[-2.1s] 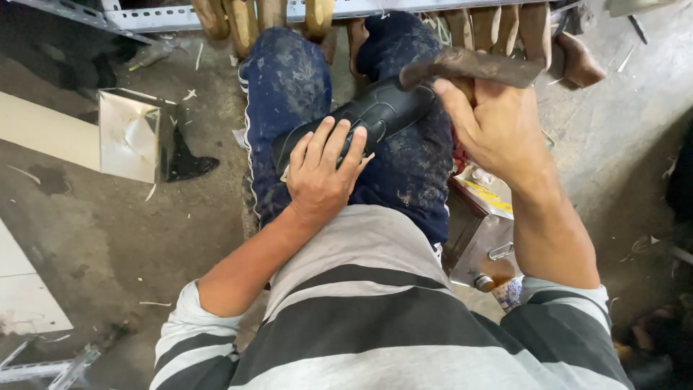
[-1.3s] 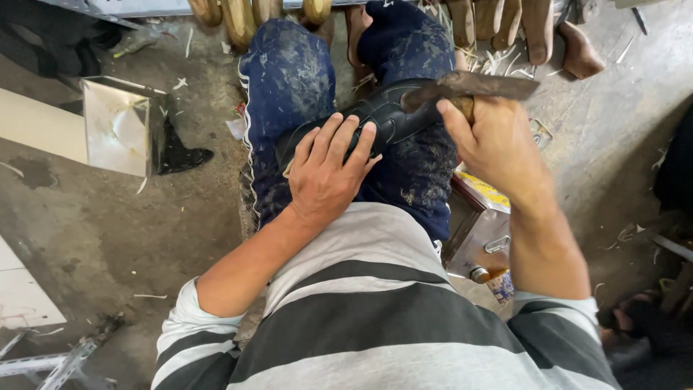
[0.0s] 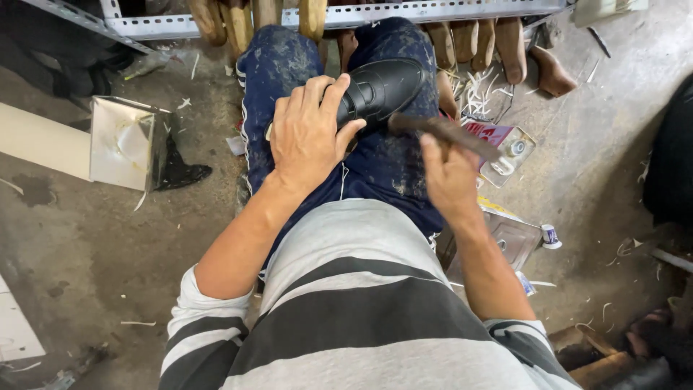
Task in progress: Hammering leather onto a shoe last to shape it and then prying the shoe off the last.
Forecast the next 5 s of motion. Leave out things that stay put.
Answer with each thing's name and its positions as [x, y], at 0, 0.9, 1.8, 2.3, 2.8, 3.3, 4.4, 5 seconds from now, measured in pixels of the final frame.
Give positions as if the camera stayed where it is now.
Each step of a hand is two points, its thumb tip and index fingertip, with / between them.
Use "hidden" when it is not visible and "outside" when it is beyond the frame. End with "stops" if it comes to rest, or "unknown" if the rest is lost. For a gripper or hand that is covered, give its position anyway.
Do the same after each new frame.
black leather shoe on a last: [357, 97] [343, 102] [331, 95] [338, 93] [331, 91] [336, 89] [352, 75] [361, 80]
cobbler's hammer with wooden handle: [444, 132] [413, 186] [427, 178] stops
left hand: [362, 122]/[345, 79] [353, 125]/[356, 133] [283, 67]/[341, 54] [304, 64]/[345, 59] [296, 66]/[337, 61] [291, 67]/[342, 68] [330, 68]/[336, 46] [349, 81]/[349, 53]
right hand: [422, 135]/[432, 127] [401, 195]/[412, 213] [418, 185]/[430, 201] [418, 182]/[430, 203] [420, 181]/[432, 201] stops

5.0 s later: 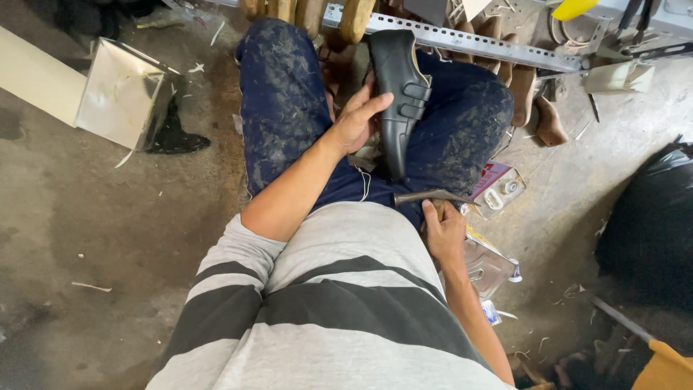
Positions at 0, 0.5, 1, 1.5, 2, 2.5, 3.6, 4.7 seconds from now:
black leather shoe on a last: [398, 97] [386, 107] [377, 102] [379, 104] [386, 116] [388, 118] [378, 98] [378, 96]
left hand: [390, 96]/[392, 68] [364, 76]/[400, 89] [339, 66]/[404, 72] [343, 65]/[408, 75] [354, 70]/[422, 90] [359, 76]/[425, 93] [353, 63]/[399, 74] [351, 58]/[400, 72]

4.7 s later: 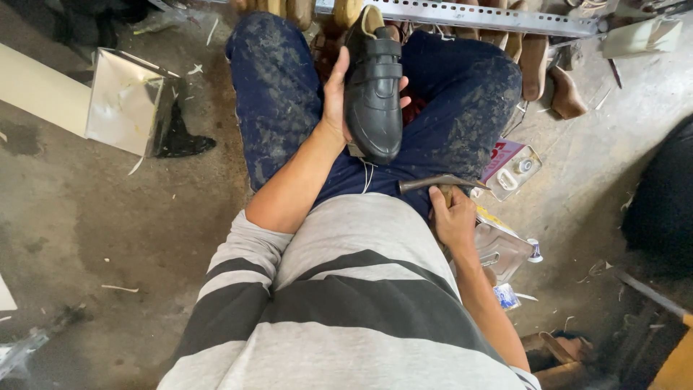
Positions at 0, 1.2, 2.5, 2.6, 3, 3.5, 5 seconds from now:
black leather shoe on a last: [374, 87] [408, 100] [419, 98] [416, 99] [410, 97] [411, 105] [401, 99]
cobbler's hammer with wooden handle: [444, 184] [539, 132] [557, 93] [527, 101] [539, 122] [508, 126] [502, 142]
left hand: [343, 50]/[395, 59] [413, 124]/[397, 77] [422, 117]/[404, 72] [422, 117]/[406, 73] [413, 117]/[400, 71] [416, 131]/[402, 88] [406, 114]/[387, 69]
right hand: [436, 188]/[448, 211] [523, 138]/[502, 163] [535, 93]/[522, 120] [507, 105]/[504, 128] [523, 123]/[508, 141] [488, 125]/[499, 90] [483, 142]/[493, 110]

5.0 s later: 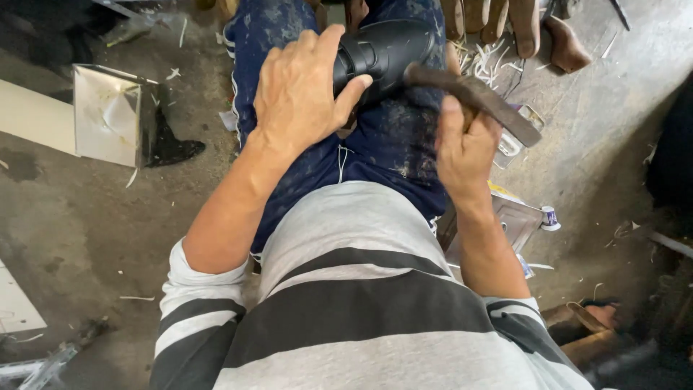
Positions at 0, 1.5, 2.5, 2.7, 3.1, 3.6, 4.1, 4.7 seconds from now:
black leather shoe on a last: [357, 63] [353, 75] [358, 85] [354, 85] [359, 73] stops
cobbler's hammer with wooden handle: [472, 94] [478, 31] outside [448, 6] [459, 76] [435, 123] [485, 60] [481, 47]
left hand: [366, 79]/[336, 31] [373, 100]/[345, 48] [374, 114]/[361, 78] [374, 114]/[358, 73] [377, 100]/[351, 49] [372, 94]/[341, 45] [369, 94]/[338, 43] [374, 90]/[346, 42]
right hand: [451, 96]/[458, 59] [456, 48]/[469, 37] [420, 15]/[442, 24] [421, 34]/[448, 62] [440, 85]/[442, 113] [419, 129]/[436, 108] [460, 72]/[469, 59] [458, 54]/[459, 58]

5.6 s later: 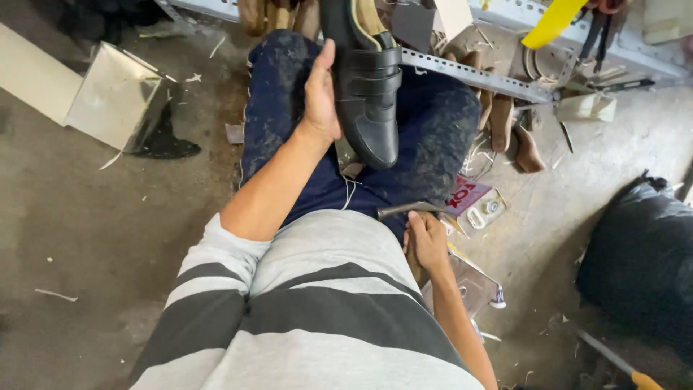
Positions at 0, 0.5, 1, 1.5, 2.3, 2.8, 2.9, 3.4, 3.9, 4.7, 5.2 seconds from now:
black leather shoe on a last: [364, 78] [354, 99] [356, 102] [360, 104] [348, 100] [345, 122] [346, 124] [352, 139] [344, 156] [353, 160] [350, 137]
left hand: [330, 44]/[371, 45] [320, 67]/[373, 72] [325, 69]/[376, 73] [325, 68]/[378, 79] [343, 112]/[330, 75] [327, 102]/[335, 87] [328, 103]/[336, 87] [320, 100]/[358, 104] [360, 123]/[401, 139] [329, 136]/[390, 139] [333, 109]/[365, 115]

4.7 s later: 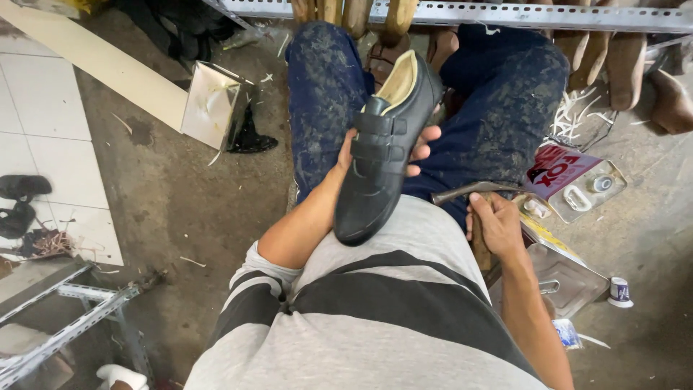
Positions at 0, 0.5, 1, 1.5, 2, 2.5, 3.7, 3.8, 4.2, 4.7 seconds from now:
black leather shoe on a last: [384, 149] [393, 123] [396, 119] [404, 120] [423, 123] [460, 104] [481, 113] [478, 113] [473, 101] [446, 130]
cobbler's hammer with wooden handle: [479, 192] [480, 192] [480, 191] [482, 191] [522, 185] [595, 153] [562, 170] [530, 169] [533, 172] [466, 185]
left hand: [357, 128]/[424, 123] [372, 95]/[409, 97] [368, 106]/[399, 109] [371, 109]/[398, 113] [429, 138]/[431, 95] [492, 144]/[483, 51] [497, 134]/[496, 79] [496, 134]/[494, 79] [502, 133]/[478, 62] [477, 154]/[477, 120]
right hand: [474, 195]/[470, 210] [475, 195]/[471, 211] [475, 196]/[471, 211] [474, 195]/[470, 211] [530, 197]/[499, 187] [564, 152]/[559, 151] [528, 157]/[521, 169] [508, 157]/[513, 164] [511, 180]/[501, 212] [449, 200]/[469, 204]

